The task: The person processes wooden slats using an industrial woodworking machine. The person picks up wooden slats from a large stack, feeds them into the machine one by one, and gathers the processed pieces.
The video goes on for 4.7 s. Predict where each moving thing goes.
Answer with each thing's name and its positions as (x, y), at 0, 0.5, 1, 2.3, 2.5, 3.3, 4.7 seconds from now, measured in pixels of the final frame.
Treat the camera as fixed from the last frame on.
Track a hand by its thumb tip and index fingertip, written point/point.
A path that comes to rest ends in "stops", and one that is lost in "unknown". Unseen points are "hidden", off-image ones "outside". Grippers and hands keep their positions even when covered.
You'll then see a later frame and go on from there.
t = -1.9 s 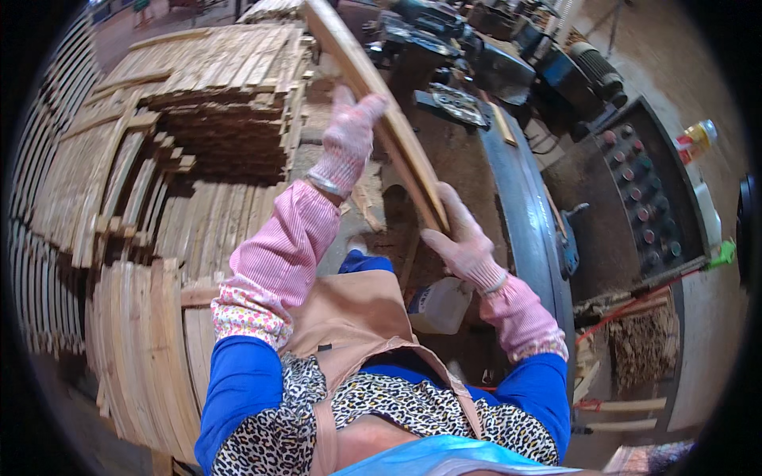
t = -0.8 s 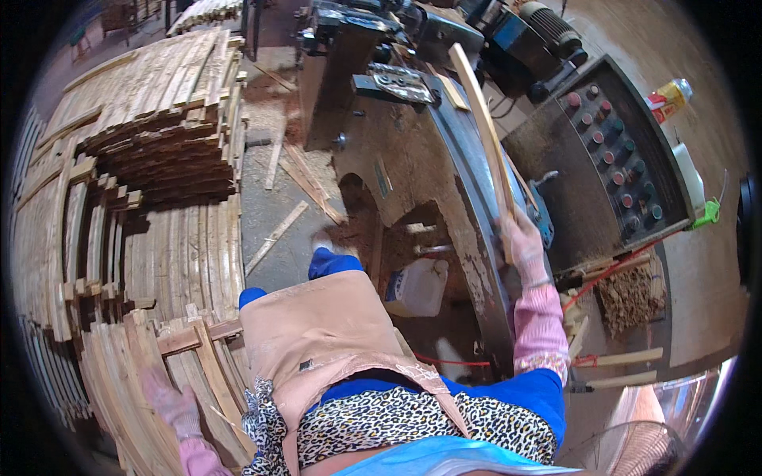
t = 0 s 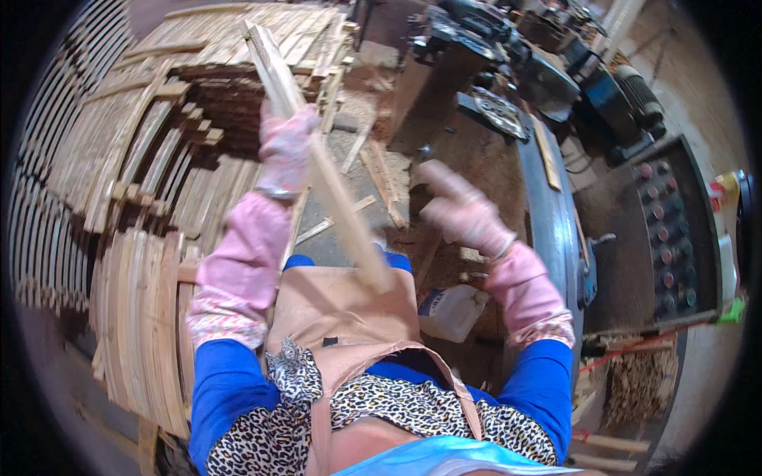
wooden slat: (312, 161) (563, 222) (569, 125) (553, 137) hidden hidden hidden
wooden slat: hidden hidden (166, 320) (475, 132) (547, 215) (554, 189) hidden
left hand: (312, 106)/(289, 93) (352, 183)/(346, 168) (270, 213)/(253, 188) (442, 116)/(427, 100) (354, 164)/(345, 148) (172, 306)/(150, 281) (348, 176)/(342, 168)
right hand: (425, 211)/(424, 168) (555, 300)/(576, 280) (564, 195)/(574, 184) (498, 257)/(520, 216) (543, 310)/(567, 287) (560, 272)/(572, 257) (558, 307)/(580, 286)

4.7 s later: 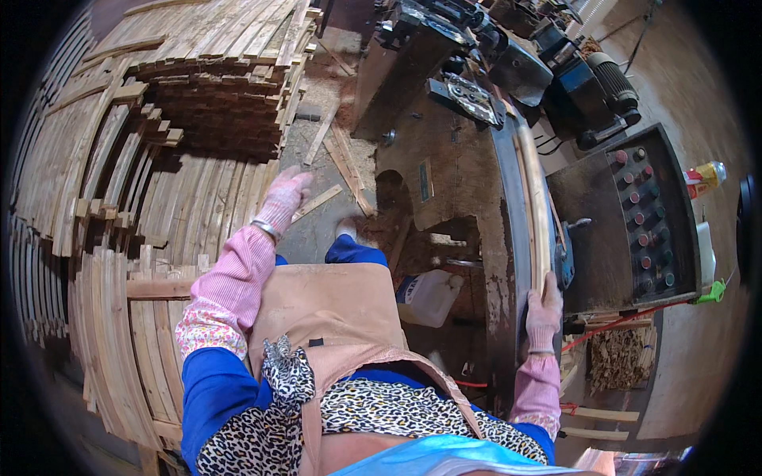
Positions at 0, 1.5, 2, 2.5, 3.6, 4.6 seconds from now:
wooden slat: (536, 200) (523, 145) hidden hidden hidden hidden
wooden slat: hidden (114, 253) (414, 114) (569, 139) (532, 173) hidden
wooden slat: hidden hidden hidden hidden (241, 325) (534, 202)
left hand: (310, 175)/(303, 166) (117, 289)/(112, 297) (403, 114)/(407, 110) (257, 319)/(229, 303) (250, 321)/(227, 308) (255, 256)/(240, 226)
right hand: (534, 294)/(554, 272) (529, 170)/(536, 161) (449, 235)/(475, 192) (549, 215)/(566, 202) (535, 244)/(547, 229) (546, 297)/(552, 285)

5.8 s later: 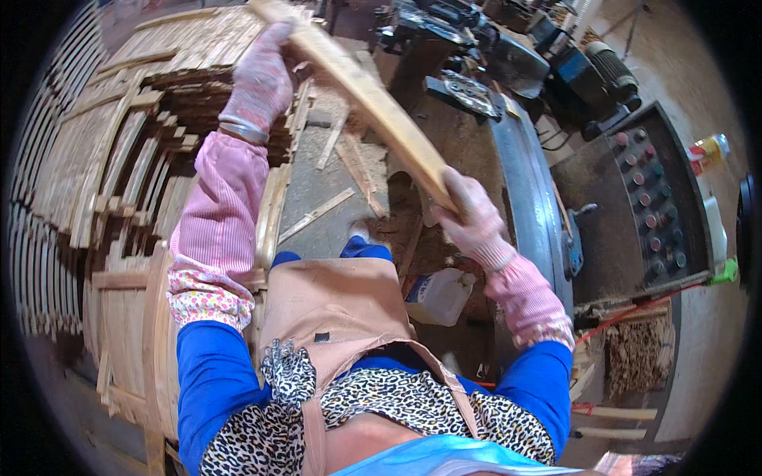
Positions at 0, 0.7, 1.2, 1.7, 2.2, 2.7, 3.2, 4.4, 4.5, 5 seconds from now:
wooden slat: (363, 98) (542, 95) (538, 193) (521, 131) hidden hidden hidden hidden hidden hidden
wooden slat: hidden hidden (190, 325) (194, 221) (481, 131) (542, 102) (530, 175) hidden hidden hidden
wooden slat: hidden hidden hidden hidden hidden hidden (175, 319) (521, 162) (541, 201) (536, 88)
left hand: (285, 25)/(294, 25) (307, 205)/(295, 187) (195, 365)/(177, 332) (200, 217)/(190, 198) (397, 126)/(378, 104) (310, 218)/(299, 203) (182, 336)/(167, 306) (379, 163)/(358, 132) (344, 189)/(327, 167) (281, 228)/(263, 204)
right hand: (442, 211)/(448, 171) (540, 153)/(551, 145) (547, 269)/(558, 255) (523, 155)/(529, 146) (503, 245)/(519, 214) (540, 171)/(552, 166) (543, 253)/(552, 238) (523, 263)/(541, 236) (542, 273)/(559, 253) (538, 151)/(546, 144)

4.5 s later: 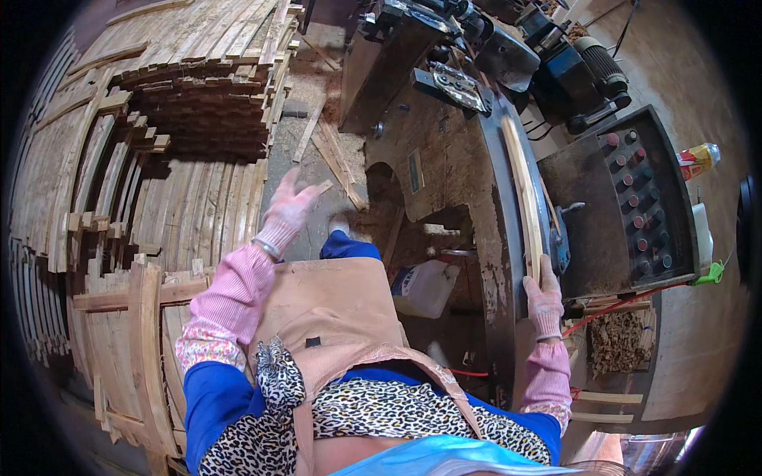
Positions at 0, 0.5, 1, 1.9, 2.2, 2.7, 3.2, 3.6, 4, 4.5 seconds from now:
wooden slat: (525, 196) (520, 80) (518, 178) (501, 104) hidden hidden hidden hidden hidden hidden
wooden slat: hidden hidden hidden (391, 139) (528, 211) (523, 88) (523, 197) (510, 130) (500, 112) hidden
wooden slat: (145, 351) (145, 351) (142, 328) (340, 154) (300, 180) (275, 209) (267, 219) (246, 212) (342, 110) (533, 143)
left hand: (322, 191)/(301, 167) (258, 237)/(237, 213) (161, 373)/(124, 341) (328, 125)/(342, 122) (289, 164)/(302, 161) (276, 193)/(279, 195) (258, 200)/(261, 204) (241, 198)/(242, 197) (350, 132)/(351, 120) (305, 217)/(294, 205)
right hand: (527, 269)/(543, 248) (521, 145)/(529, 137) (530, 249)/(545, 230) (423, 222)/(436, 173) (526, 273)/(548, 249) (519, 149)/(534, 135) (532, 271)/(542, 256) (517, 158)/(521, 149) (419, 233)/(430, 185) (530, 224)/(546, 208)

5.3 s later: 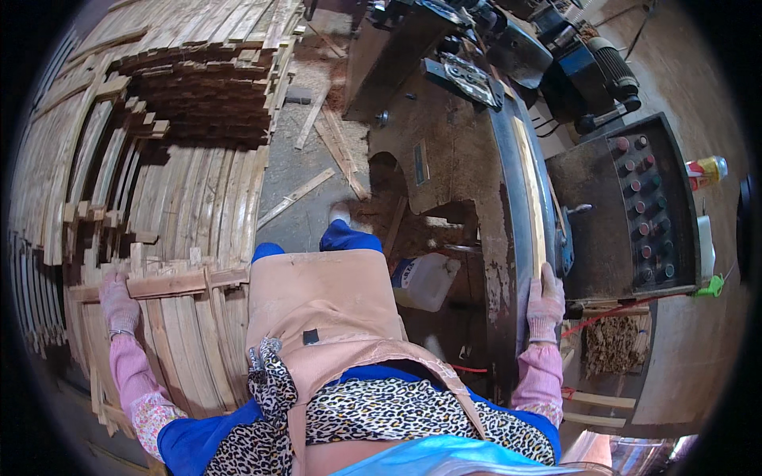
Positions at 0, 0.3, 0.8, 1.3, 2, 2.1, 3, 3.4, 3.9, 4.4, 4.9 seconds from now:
wooden slat: (531, 196) (523, 134) (518, 113) hidden hidden hidden hidden hidden hidden hidden hidden
reddish wooden slat: (141, 287) (167, 185) (385, 94) (553, 139) (531, 192) (524, 173) (518, 111) hidden hidden hidden hidden
wooden slat: (152, 440) (152, 440) (152, 440) (152, 440) (173, 431) (196, 439) (441, 113) (556, 158) (563, 98) (544, 85) (531, 194)
left hand: (125, 299)/(123, 268) (144, 229)/(135, 211) (350, 86)/(354, 77) (211, 206)/(206, 196) (141, 420)/(137, 425) (148, 423)/(142, 427) (344, 89)/(317, 55) (270, 209)/(264, 198) (206, 303)/(181, 280) (202, 352)/(175, 323) (205, 367)/(175, 339)
right hand: (536, 275)/(546, 262) (527, 184)/(533, 171) (417, 206)/(432, 160) (539, 213)/(558, 200) (538, 272)/(550, 259) (540, 251)/(550, 239) (455, 239)/(473, 194) (542, 238)/(555, 222) (541, 172)/(556, 161) (529, 143)/(543, 135) (535, 274)/(548, 259)

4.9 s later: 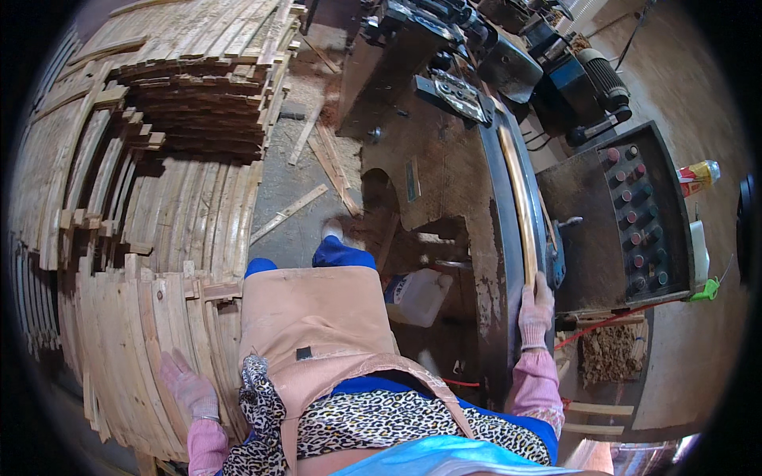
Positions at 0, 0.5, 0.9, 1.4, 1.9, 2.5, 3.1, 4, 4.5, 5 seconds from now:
wooden slat: (522, 205) (511, 136) (512, 133) hidden hidden hidden hidden hidden hidden hidden
wooden slat: (179, 351) (171, 261) (403, 116) (558, 161) (530, 130) (511, 147) (511, 123) hidden hidden hidden
wooden slat: hidden hidden hidden hidden (151, 340) (159, 332) (411, 131) (516, 155) (529, 108) (520, 151)
left hand: (197, 377)/(167, 348) (185, 288)/(159, 253) (392, 120)/(372, 97) (269, 225)/(254, 208) (196, 293)/(173, 267) (172, 345)/(142, 316) (375, 120)/(351, 101) (164, 318)/(140, 299) (163, 359)/(132, 332) (167, 367)/(137, 342)
right hand: (527, 283)/(540, 268) (505, 159)/(513, 149) (435, 252)/(457, 206) (530, 240)/(553, 225) (520, 206)/(534, 195) (522, 197)/(530, 184) (444, 258)/(458, 215) (524, 229)/(534, 216) (526, 181)/(544, 170) (522, 229)/(535, 214)

